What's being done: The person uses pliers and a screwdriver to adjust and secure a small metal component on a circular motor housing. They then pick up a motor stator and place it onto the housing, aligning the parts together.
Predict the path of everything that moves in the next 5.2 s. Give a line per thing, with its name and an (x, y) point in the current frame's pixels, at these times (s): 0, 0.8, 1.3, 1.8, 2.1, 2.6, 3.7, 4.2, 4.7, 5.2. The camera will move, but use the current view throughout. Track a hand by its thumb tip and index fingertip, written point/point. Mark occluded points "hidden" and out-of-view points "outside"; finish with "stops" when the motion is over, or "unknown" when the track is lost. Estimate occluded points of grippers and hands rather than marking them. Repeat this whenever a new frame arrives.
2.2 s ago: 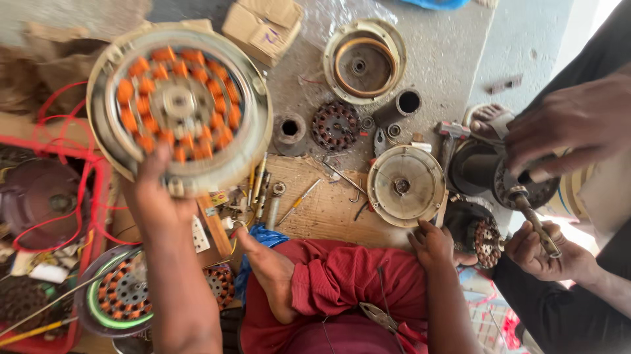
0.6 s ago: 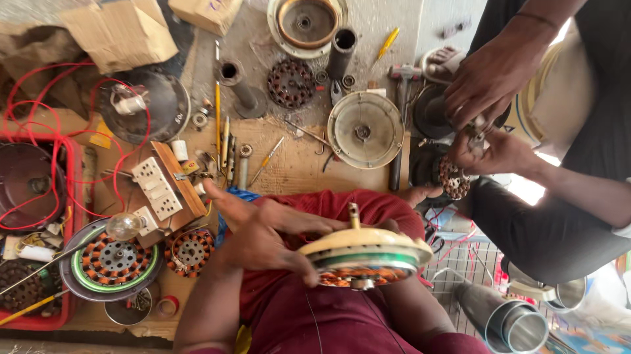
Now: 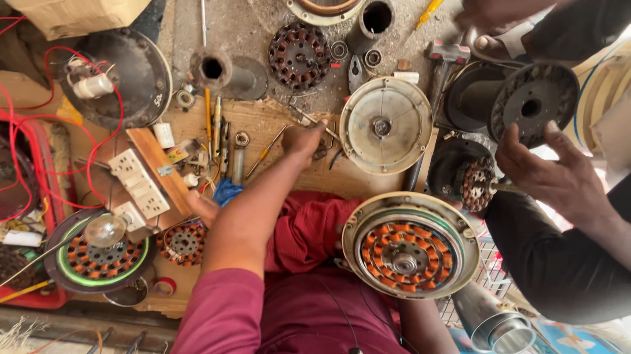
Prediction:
cream motor housing with copper-wound stator: (409, 246) (406, 229) (400, 197) (407, 224) (406, 213) (398, 222) (397, 217) (385, 224) (385, 211) (396, 208)
round cream motor cover: (385, 126) (385, 126) (385, 126) (385, 126) (385, 126) (349, 115) (139, 246) (159, 258) (202, 136) (240, 241)
dark old motor stator: (299, 55) (299, 55) (293, 54) (276, 39) stops
thin metal rod tool: (314, 122) (263, 61) (253, 73) (265, 76) (256, 41) (228, 59) stops
left hand: (324, 125)/(318, 134) (317, 105)/(320, 114) (298, 76)/(296, 78) (297, 112)/(291, 110) (294, 76)/(293, 75) (328, 129)/(329, 107) (149, 253)/(154, 246) (174, 268)/(167, 259) (132, 139)/(155, 120) (248, 278)/(237, 275)
right hand: (565, 128)/(524, 126) (533, 119)/(509, 103) (509, 72)/(488, 61) (528, 80)/(507, 54) (529, 78)/(496, 64) (521, 74)/(485, 77) (235, 212)/(231, 196) (235, 215)/(232, 198) (296, 200)/(291, 184) (356, 197)/(349, 181)

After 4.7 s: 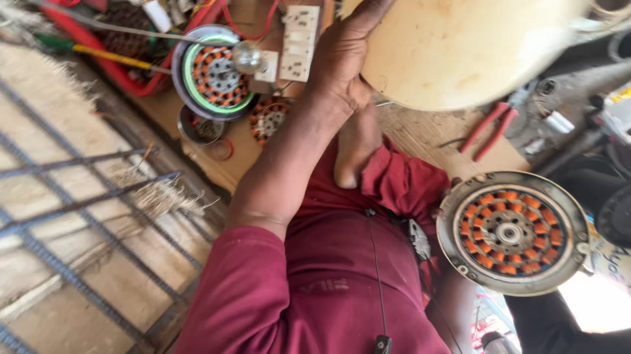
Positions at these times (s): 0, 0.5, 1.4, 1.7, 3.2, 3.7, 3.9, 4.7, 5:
cream motor housing with copper-wound stator: (513, 233) (520, 238) (530, 243) (527, 232) (471, 224) (465, 215) stops
round cream motor cover: (463, 41) (394, 163) (359, 174) (313, 240) (480, 215) (487, 223) (487, 223) (493, 222) (487, 222)
left hand: outside (370, 198)/(362, 188) (326, 157)/(337, 126) (301, 152)/(324, 119) (437, 136)/(475, 164) (449, 143)/(492, 178) (449, 144)/(492, 178) (452, 143)/(490, 174) (454, 147)/(487, 176)
right hand: (430, 164)/(430, 146) (487, 201)/(486, 182) (506, 205)/(504, 185) (523, 206)/(522, 188) (501, 211)/(495, 190) (515, 210)/(493, 178) (517, 211)/(495, 178) (512, 208)/(493, 176) (512, 208)/(490, 178)

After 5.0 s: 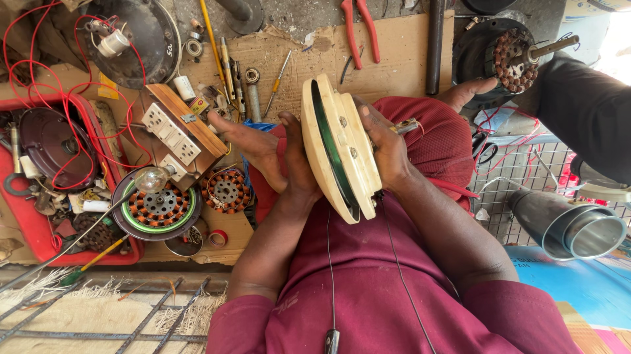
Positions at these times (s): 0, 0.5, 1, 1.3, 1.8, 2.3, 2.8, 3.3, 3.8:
cream motor housing with copper-wound stator: (349, 146) (351, 138) (330, 65) (328, 69) (332, 60) (327, 56) (331, 52) (333, 54) (327, 51)
round cream motor cover: (322, 154) (325, 147) (307, 74) (304, 79) hidden hidden hidden hidden hidden
left hand: (282, 117)/(334, 102) (282, 112)/(335, 91) (276, 30)/(321, 23) (286, 44)/(319, 42) (282, 62)/(300, 63) (289, 45)/(279, 38) (303, 34)/(299, 24) (307, 30)/(298, 25) (315, 43)/(302, 50)
right hand: (366, 106)/(338, 100) (368, 100)/(341, 92) (352, 32)/(337, 28) (342, 37)/(339, 35) (337, 34)/(368, 21) (329, 64)/(369, 40) (345, 43)/(360, 35) (342, 41)/(356, 35) (341, 42)/(354, 36)

